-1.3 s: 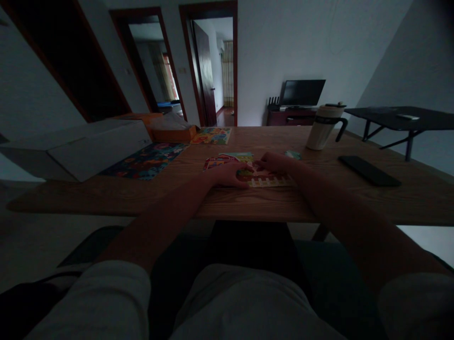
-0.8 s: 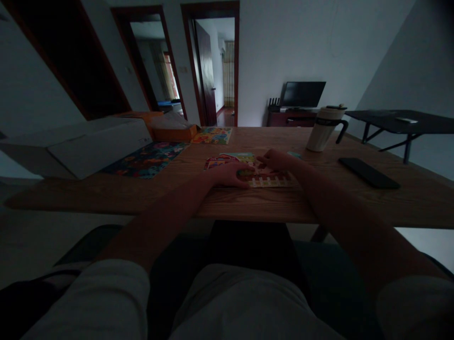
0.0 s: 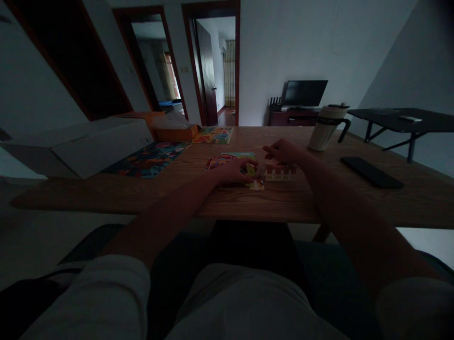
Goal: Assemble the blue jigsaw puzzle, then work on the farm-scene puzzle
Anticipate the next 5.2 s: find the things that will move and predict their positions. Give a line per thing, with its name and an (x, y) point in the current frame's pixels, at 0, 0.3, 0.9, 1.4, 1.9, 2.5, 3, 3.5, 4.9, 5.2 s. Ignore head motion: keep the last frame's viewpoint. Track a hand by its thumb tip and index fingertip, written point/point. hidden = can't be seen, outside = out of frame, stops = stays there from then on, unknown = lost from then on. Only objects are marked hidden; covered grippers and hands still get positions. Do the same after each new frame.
fence-picture puzzle pieces: (279, 171) (281, 162) (262, 164) (256, 155) (261, 152) (257, 151) (249, 157) (234, 143) (239, 143) (239, 143)
left hand: (255, 182)/(257, 166) (256, 183)/(258, 167) (256, 170)/(252, 172) (253, 163)/(252, 163) (267, 160)/(264, 156) (264, 160)/(260, 156) unknown
right hand: (262, 148)/(267, 159) (269, 139)/(272, 150) (256, 135)/(255, 149) (262, 128)/(259, 143) (271, 122)/(262, 136) (265, 125)/(259, 136) (250, 141)/(255, 149) (256, 194)/(251, 181) (255, 187)/(251, 176) (253, 186)/(247, 171)

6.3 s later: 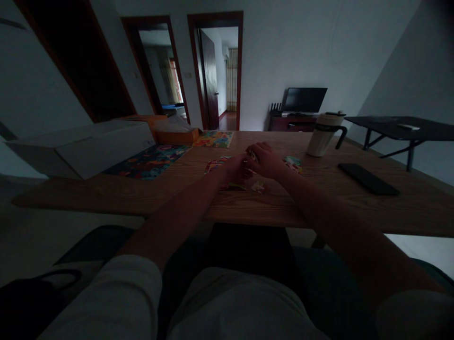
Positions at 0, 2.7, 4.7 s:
fence-picture puzzle pieces: (249, 159) (278, 166) hidden
left hand: (251, 155)/(252, 165) (238, 149)/(240, 158) (225, 151)/(224, 153)
right hand: (246, 159)/(245, 155) (270, 161)/(274, 160) (259, 160)/(260, 159)

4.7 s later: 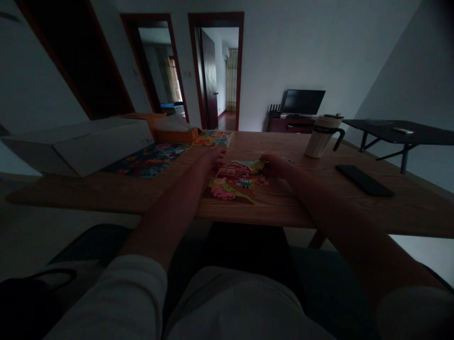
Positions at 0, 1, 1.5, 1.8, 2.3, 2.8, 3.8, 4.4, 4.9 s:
farm-scene jigsaw puzzle: (236, 180) (237, 181) (238, 184) (238, 185) (238, 190) stops
barn and sky puzzle pieces: (243, 166) (242, 161) (242, 164) (242, 165) (242, 163) (242, 161) (235, 158) stops
left hand: (225, 151)/(224, 153) (227, 165)/(227, 162) (227, 166)/(230, 162) (232, 166)/(235, 162) (241, 168)/(242, 164) (245, 164)/(240, 160) (240, 161)/(233, 160) stops

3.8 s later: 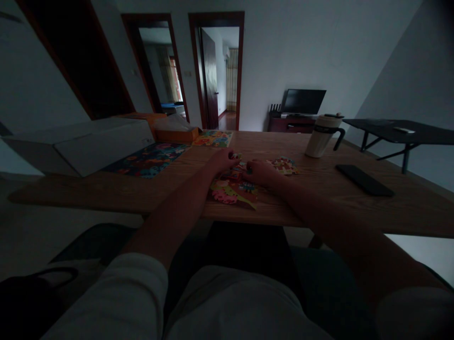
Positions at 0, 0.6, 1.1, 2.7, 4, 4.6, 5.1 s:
barn and sky puzzle pieces: (235, 158) (235, 157) (234, 157) (245, 159) (228, 152) (232, 154) (235, 153)
left hand: (240, 161)/(233, 160) (240, 162)/(232, 160) (239, 162)/(233, 160) (244, 142)/(252, 155) (229, 160)/(232, 153) (235, 161)/(237, 153) (239, 161)/(241, 153)
right hand: (240, 175)/(248, 172) (241, 173)/(248, 171) (250, 181)/(248, 176) (244, 168)/(239, 152) (242, 172)/(244, 160) (242, 175)/(242, 168) (243, 174)/(241, 166)

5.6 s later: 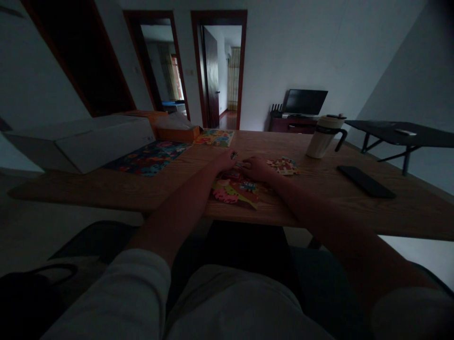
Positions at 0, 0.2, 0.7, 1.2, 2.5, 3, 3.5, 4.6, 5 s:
barn and sky puzzle pieces: (234, 156) (235, 155) (235, 154) (236, 155) (242, 160) (244, 162) (248, 157) (279, 157) (281, 158)
right hand: (238, 169)/(241, 164) (238, 172)/(240, 164) (244, 173)/(242, 163) (246, 173)/(249, 161) (240, 170)/(239, 149) (239, 169)/(240, 150) (240, 170)/(240, 147) (273, 162)/(281, 160) (272, 164)/(280, 157)

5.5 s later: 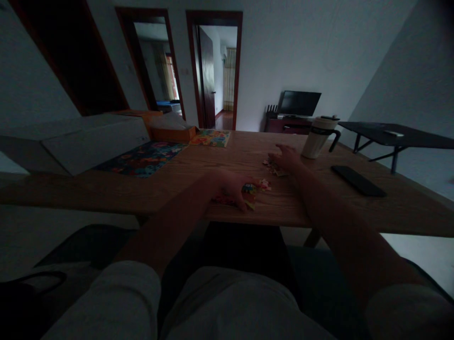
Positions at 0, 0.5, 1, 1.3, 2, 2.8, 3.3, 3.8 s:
farm-scene jigsaw puzzle: (241, 192) (238, 181) stops
left hand: (244, 212)/(262, 185) (244, 198)/(253, 174) (244, 196)/(255, 171) (245, 194)/(254, 170) (228, 155)/(225, 155) (229, 154)/(228, 154) (235, 159)/(232, 158) (232, 165)/(235, 159)
right hand: (270, 154)/(277, 145) (261, 163)/(259, 161) (256, 162)/(257, 166) (253, 160)/(255, 162) (252, 161)/(249, 161) (251, 163)/(250, 165) (251, 163)/(251, 165) (252, 166)/(250, 163)

